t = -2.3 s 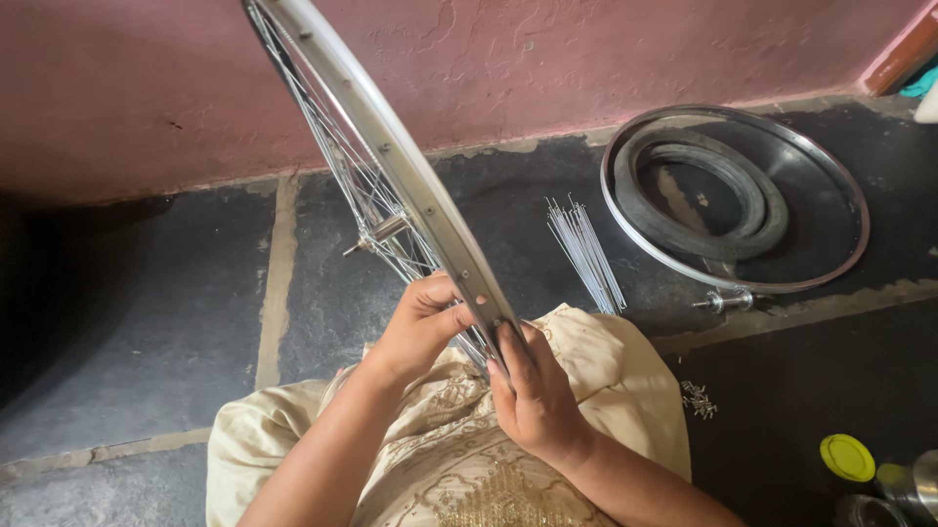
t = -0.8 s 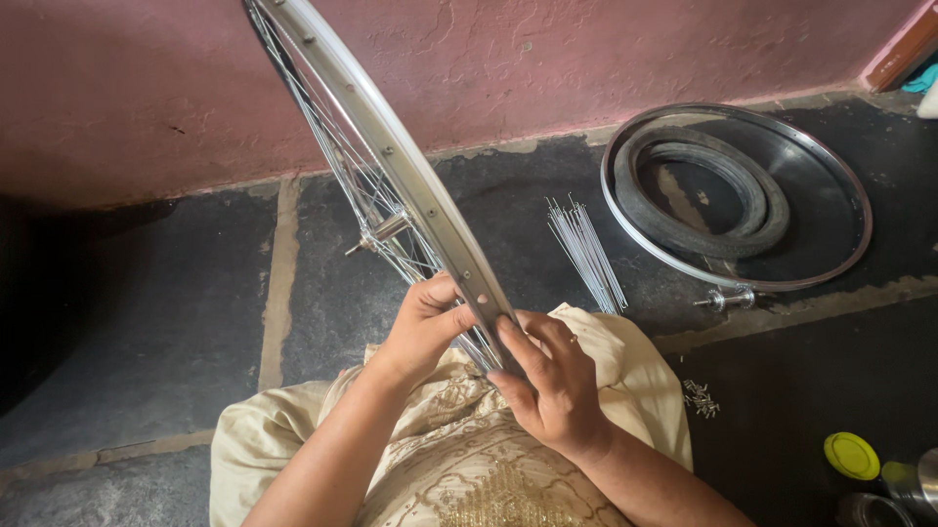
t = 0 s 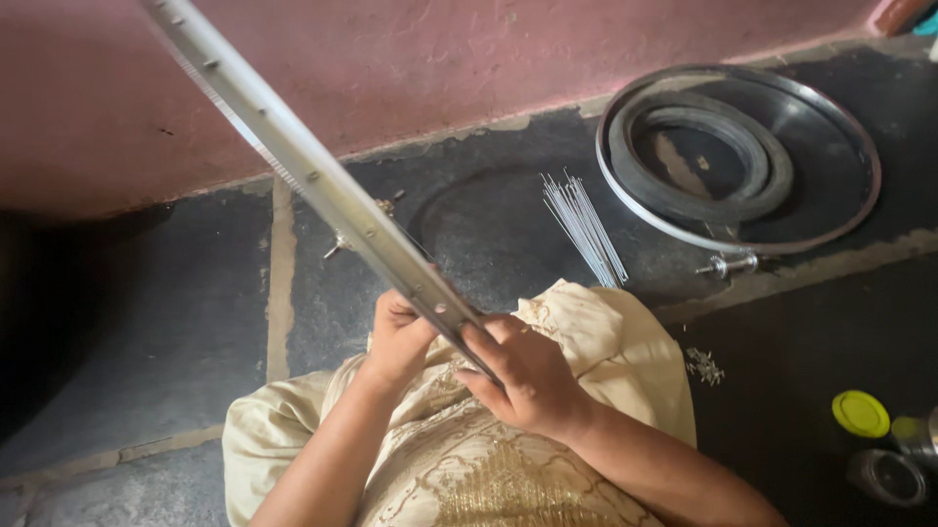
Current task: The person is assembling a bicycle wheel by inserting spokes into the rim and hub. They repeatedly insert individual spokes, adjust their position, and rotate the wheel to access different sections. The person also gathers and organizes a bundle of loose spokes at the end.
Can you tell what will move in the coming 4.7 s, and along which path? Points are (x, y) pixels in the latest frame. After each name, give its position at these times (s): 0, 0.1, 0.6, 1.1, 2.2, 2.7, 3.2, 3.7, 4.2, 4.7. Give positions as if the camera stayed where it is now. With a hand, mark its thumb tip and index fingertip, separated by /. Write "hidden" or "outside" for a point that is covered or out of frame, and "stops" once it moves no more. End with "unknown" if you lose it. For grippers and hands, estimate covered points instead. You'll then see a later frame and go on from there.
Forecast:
spoked silver bicycle wheel: (349, 217) (329, 224) (299, 247) (372, 207) (377, 203) (382, 199) (353, 194) (361, 192) (383, 194) (409, 163)
left hand: (452, 314)/(456, 306) (432, 324)/(429, 296) (423, 321)/(419, 307) (475, 281)/(477, 270) (548, 328)/(525, 239) (554, 337)/(519, 230) (403, 325)/(397, 210) (315, 306)/(275, 249) (275, 334)/(257, 253) (290, 222)/(296, 141)
right hand: (457, 378)/(466, 322) (451, 383)/(457, 342) (470, 355)/(460, 338) (495, 336)/(500, 286) (525, 271)/(520, 258) (544, 290)/(545, 241) (462, 356)/(457, 294) (485, 327)/(477, 313) (483, 329)/(477, 306) (449, 294)/(423, 260)

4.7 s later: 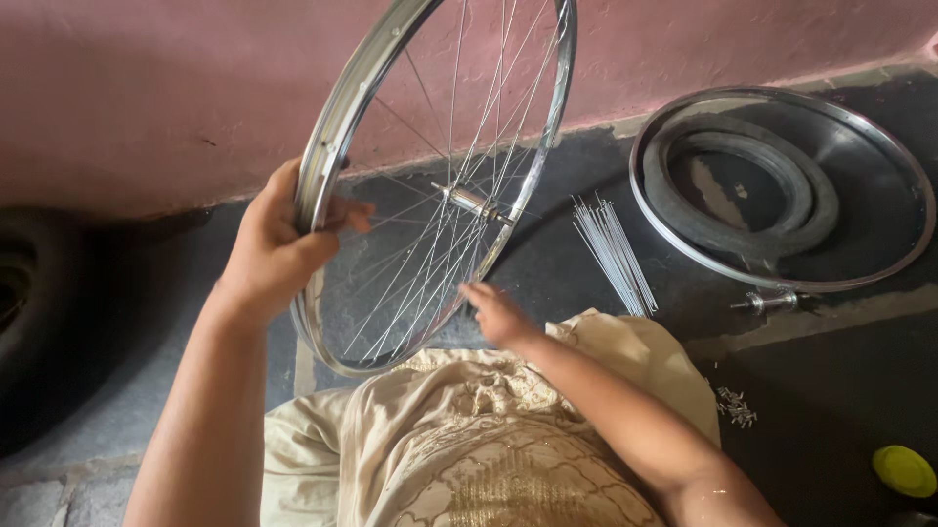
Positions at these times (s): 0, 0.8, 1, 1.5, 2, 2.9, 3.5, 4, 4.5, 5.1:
spoked silver bicycle wheel: (443, 187) (437, 178) (437, 177) (440, 184) (456, 170) (405, 208) (395, 199) (393, 190) (414, 187) (481, 186)
left hand: (325, 243)/(335, 164) (350, 234)/(351, 169) (350, 243)/(346, 172) (346, 275)/(342, 208) (385, 338)/(362, 282) (346, 363)/(356, 293) (304, 304)/(320, 227) (275, 274)/(306, 202) (339, 259)/(356, 192) (538, 269)/(558, 231)
right hand: (471, 309)/(448, 275) (445, 183)/(424, 155) (435, 180)/(416, 149) (435, 182)/(428, 176) (444, 193)/(438, 191) (403, 285)/(392, 274) (697, 364)/(725, 331) (704, 389)/(716, 365) (726, 324)/(730, 315) (536, 411)/(540, 396)

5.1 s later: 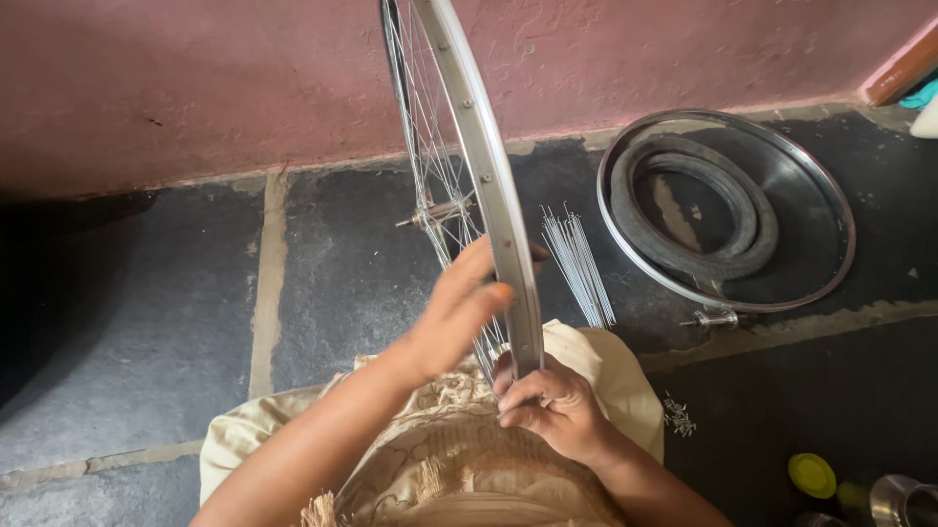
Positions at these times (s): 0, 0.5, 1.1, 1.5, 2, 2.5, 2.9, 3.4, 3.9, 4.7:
spoked silver bicycle wheel: (457, 202) (462, 199) (446, 205) (445, 206) (442, 207) stops
small metal spoke nipple: hidden (497, 414) (522, 414) (577, 273) (513, 253) hidden hidden hidden hidden hidden
left hand: (511, 292)/(532, 255) (512, 261)/(526, 253) (497, 262)/(506, 259) (501, 256)/(511, 249) stops
right hand: (500, 424)/(505, 409) (496, 425)/(503, 408) (523, 424)/(525, 409) (589, 279)/(592, 266) (524, 260)/(519, 241) (523, 259)/(522, 249) stops

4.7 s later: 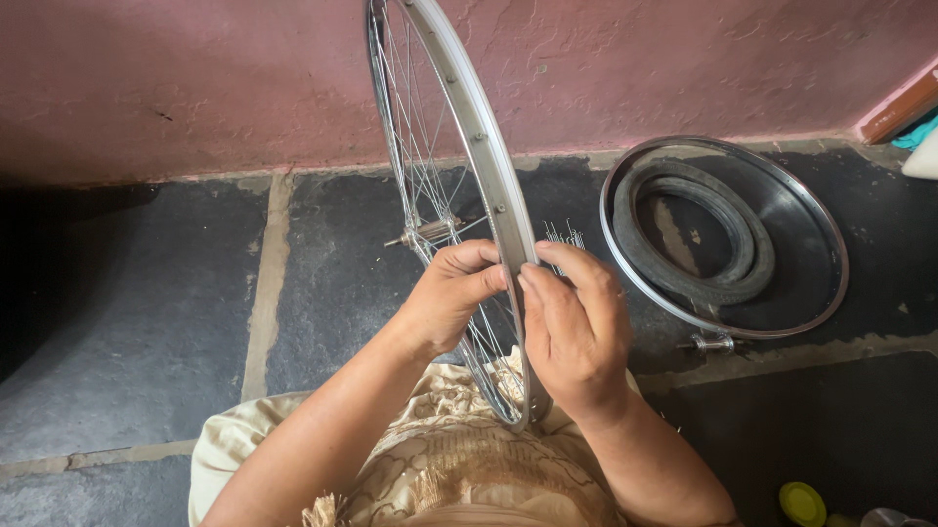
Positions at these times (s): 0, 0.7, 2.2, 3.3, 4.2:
spoked silver bicycle wheel: (446, 221) (445, 218) (447, 215) (407, 212) (368, 211)
left hand: (508, 273)/(518, 262) (499, 275)/(513, 261) (500, 266)/(521, 271) (414, 259)/(410, 210) (224, 301)/(233, 243)
right hand: (527, 274)/(530, 265) (517, 294)/(511, 275) (504, 387)/(535, 368) (415, 459)/(428, 377) (422, 217)/(430, 211)

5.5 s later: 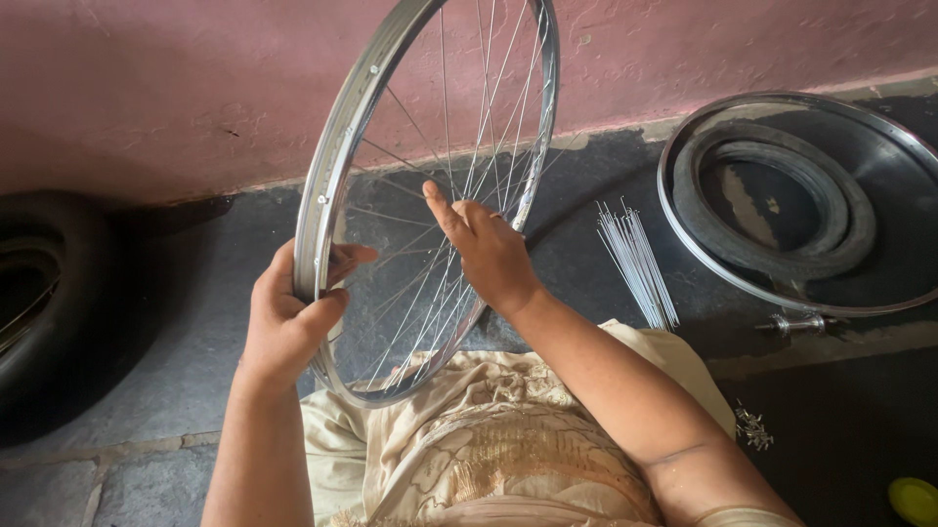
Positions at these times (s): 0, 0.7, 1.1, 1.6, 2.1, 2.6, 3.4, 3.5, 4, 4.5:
spoked silver bicycle wheel: (437, 198) (449, 193) (461, 191) (447, 210) (423, 221) (402, 203) (419, 201) (430, 200) (505, 203) (498, 202)
left hand: (338, 297)/(342, 239) (353, 327)/(355, 267) (392, 368)/(383, 318) (395, 309)/(415, 261) (340, 375)/(363, 317) (287, 307)/(313, 240) (353, 277)/(365, 233) (400, 258)/(401, 225) (570, 284)/(585, 266) (559, 274)/(570, 270)
right hand: (466, 227)/(430, 189) (458, 205)/(449, 199) (463, 214)/(462, 205) (427, 262)/(423, 256) (661, 319)/(673, 297) (730, 392)/(752, 385) (776, 339)/(780, 340) (746, 326)/(749, 319) (554, 415)/(552, 407) (544, 424)/(540, 417)

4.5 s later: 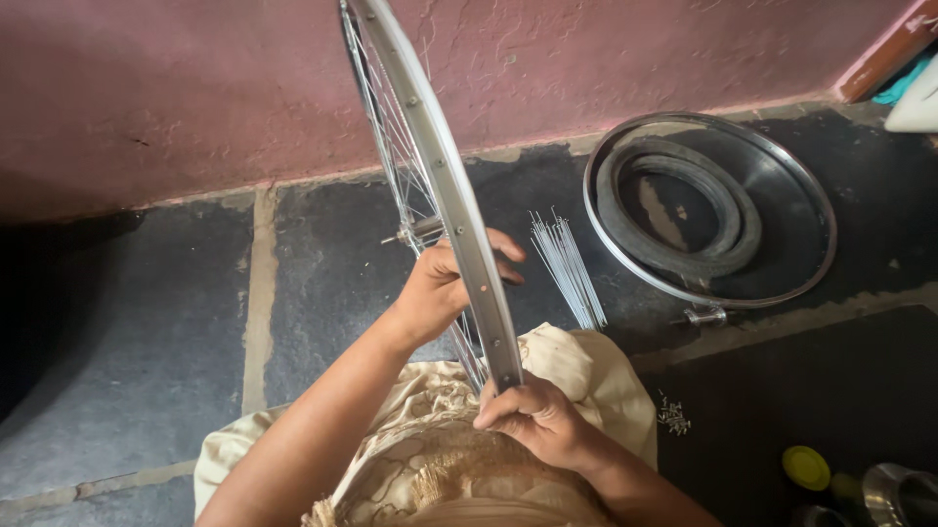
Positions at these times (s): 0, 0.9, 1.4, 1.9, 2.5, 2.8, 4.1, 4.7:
small metal spoke nipple: (479, 427) (552, 318) (499, 291) hidden hidden hidden hidden hidden
left hand: (494, 281)/(504, 276) (489, 287)/(500, 284) (490, 288)/(504, 276) (488, 289)/(502, 282) (490, 292)/(509, 283) (486, 296)/(505, 282) (492, 299)/(511, 299) (487, 305)/(504, 301)
right hand: (486, 429)/(482, 423) (565, 328)/(563, 311) (509, 294)/(504, 281) (503, 296)/(500, 289) (513, 322)/(500, 298) (502, 314)/(499, 299) (522, 343)/(525, 317) (511, 386)/(546, 348)

